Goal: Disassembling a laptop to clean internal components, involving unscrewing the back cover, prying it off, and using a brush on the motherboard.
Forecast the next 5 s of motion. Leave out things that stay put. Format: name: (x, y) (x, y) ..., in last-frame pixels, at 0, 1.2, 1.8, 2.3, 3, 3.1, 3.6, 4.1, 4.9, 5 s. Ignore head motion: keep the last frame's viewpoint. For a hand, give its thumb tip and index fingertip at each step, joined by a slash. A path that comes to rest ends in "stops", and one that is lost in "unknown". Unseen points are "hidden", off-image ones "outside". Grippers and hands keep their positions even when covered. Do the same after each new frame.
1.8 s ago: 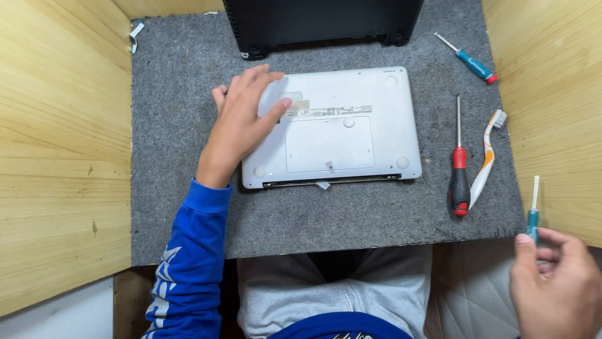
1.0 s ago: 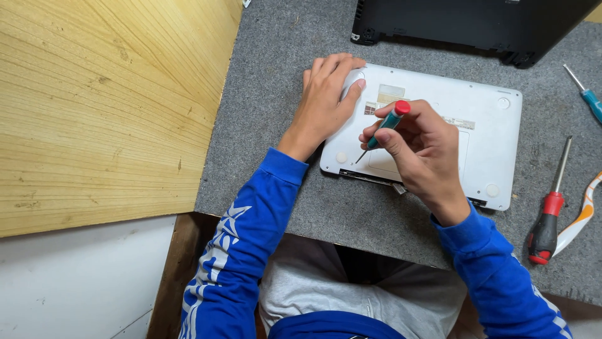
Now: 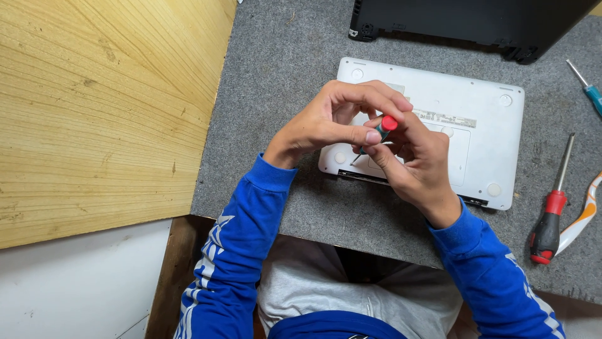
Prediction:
small teal screwdriver with red cap: (375, 138) (370, 132) (373, 149) (362, 138) (369, 136) (366, 136) (372, 135) (377, 139) (481, 61) (471, 43)
left hand: (379, 143)/(402, 116) (371, 144)/(401, 116) (386, 164)/(359, 148) (371, 153)/(372, 141) (384, 160)/(352, 137) (384, 162)/(349, 131) (386, 156)/(357, 133) (382, 156)/(389, 148) (360, 76)/(351, 49) (359, 75)/(354, 56)
right hand: (366, 141)/(372, 123) (356, 155)/(368, 143) (354, 163)/(364, 158) (358, 156)/(365, 135) (347, 165)/(354, 140) (355, 153)/(354, 142) (351, 167)/(357, 151) (350, 168)/(358, 146) (454, 65)/(462, 56) (449, 49)/(456, 38)

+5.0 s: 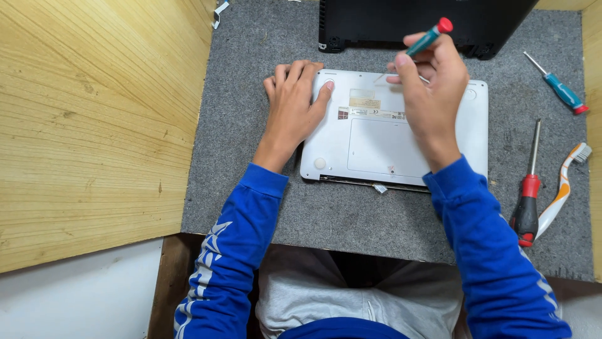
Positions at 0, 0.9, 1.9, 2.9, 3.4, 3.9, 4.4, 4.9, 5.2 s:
small teal screwdriver with red cap: (417, 47) (381, 41) (382, 36) (550, 115) (539, 122) stops
large red and black screwdriver: (530, 186) (530, 186) (530, 186) (542, 185) (549, 185) (573, 92) (395, 32) (392, 31) (389, 34)
left hand: (328, 85)/(322, 68) (345, 63)/(348, 40) (391, 44)/(408, 9) (374, 76)/(364, 73) (381, 80)/(375, 84) (416, 74)/(436, 56) (379, 60)/(383, 47) stops
right hand: (402, 54)/(407, 44) (372, 53)/(369, 43) (366, 57)/(370, 70) (528, 122)/(563, 102) (540, 233)/(565, 208) outside outside outside unknown

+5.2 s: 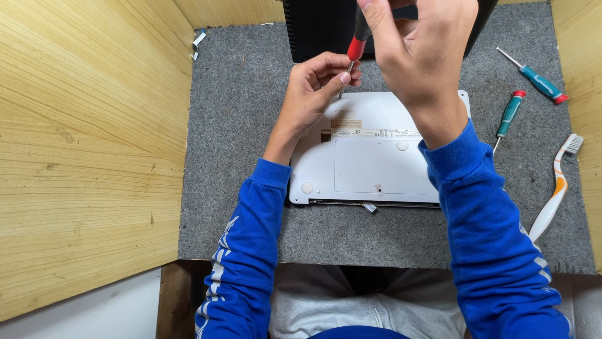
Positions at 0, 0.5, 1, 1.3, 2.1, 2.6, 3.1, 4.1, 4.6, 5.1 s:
large red and black screwdriver: (357, 48) (355, 47) (338, 34) (322, 33) (349, 32) (357, 43) (353, 43) (356, 31) (319, 37) (342, 33)
left hand: (351, 74)/(353, 63) (350, 75)/(352, 66) (345, 52)/(353, 29) (334, 48)/(334, 48) (354, 37)/(365, 16) (363, 42)/(345, 54) (361, 37)/(354, 33) (363, 40)/(364, 32) (338, 26)/(314, 33) (354, 35)/(355, 28)

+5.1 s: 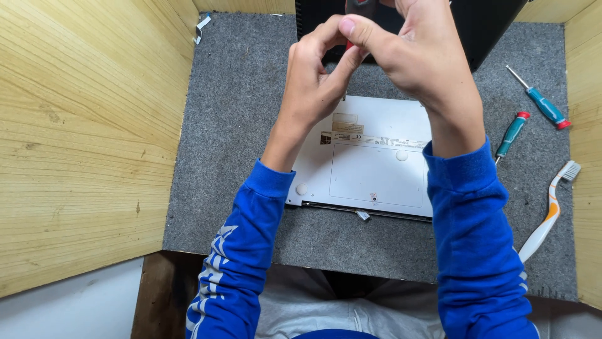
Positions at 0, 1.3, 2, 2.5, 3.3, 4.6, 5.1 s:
small blue-teal screwdriver with red cap: (541, 100) (541, 100) (541, 100) (538, 92) (443, 269) (475, 252) (505, 181)
large red and black screwdriver: (353, 42) hidden (537, 177) stops
white laptop back cover: (381, 154) (381, 154) (381, 154) (381, 154) (381, 154) hidden (408, 27)
left hand: (365, 44)/(367, 37) (379, 104)/(362, 91) (378, 110)/(365, 100) (375, 111)/(364, 101) (374, 112)/(369, 100) unknown

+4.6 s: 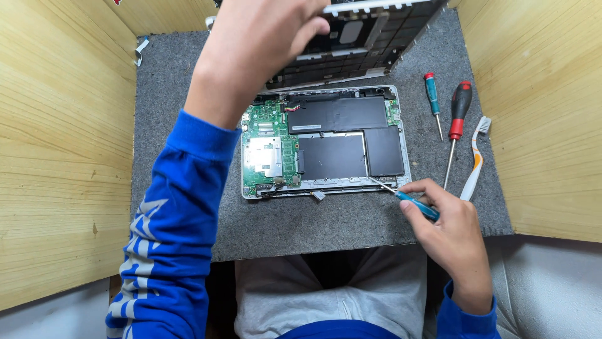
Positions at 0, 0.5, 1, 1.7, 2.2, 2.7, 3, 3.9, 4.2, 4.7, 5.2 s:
small blue-teal screwdriver with red cap: (408, 200) (424, 137) (406, 120) (409, 63) (410, 70) (411, 84) (415, 72) (416, 39) stops
white and orange toothbrush: (477, 162) (477, 162) (477, 162) (477, 162) (477, 162) (477, 162) (477, 162) (477, 162) (477, 162) (419, 138) (277, 95)
right hand: (405, 204)/(400, 192) (424, 137)/(419, 122) (389, 117)/(396, 111) (406, 75)/(396, 60) (395, 78)/(395, 76) (394, 79)/(395, 81) (403, 70)/(404, 61) (432, 72)/(439, 59) (453, 176)/(493, 161) (437, 169)/(435, 173) (294, 99)/(295, 101)

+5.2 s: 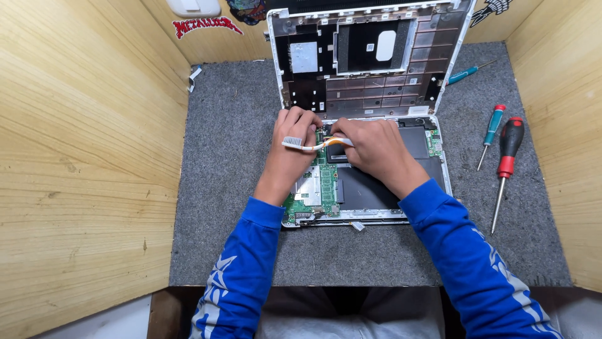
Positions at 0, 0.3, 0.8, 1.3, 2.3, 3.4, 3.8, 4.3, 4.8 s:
white and orange toothbrush: (339, 141) (333, 141) (329, 138) (348, 119) (352, 163) (375, 193) (367, 208) (324, 222) (343, 236)
left hand: (313, 128)/(320, 129) (312, 128)/(318, 128) (312, 129)/(319, 129) (321, 133)/(327, 127) (310, 124)/(326, 117) (298, 130)/(313, 128) stops
right hand: (340, 132)/(340, 134) (342, 130)/(343, 132) (339, 131)/(338, 130) (353, 123)/(352, 120) (355, 170)/(366, 175) (375, 207)/(391, 211) (365, 218)/(380, 224) (324, 236)/(334, 234) (343, 248)/(355, 250)

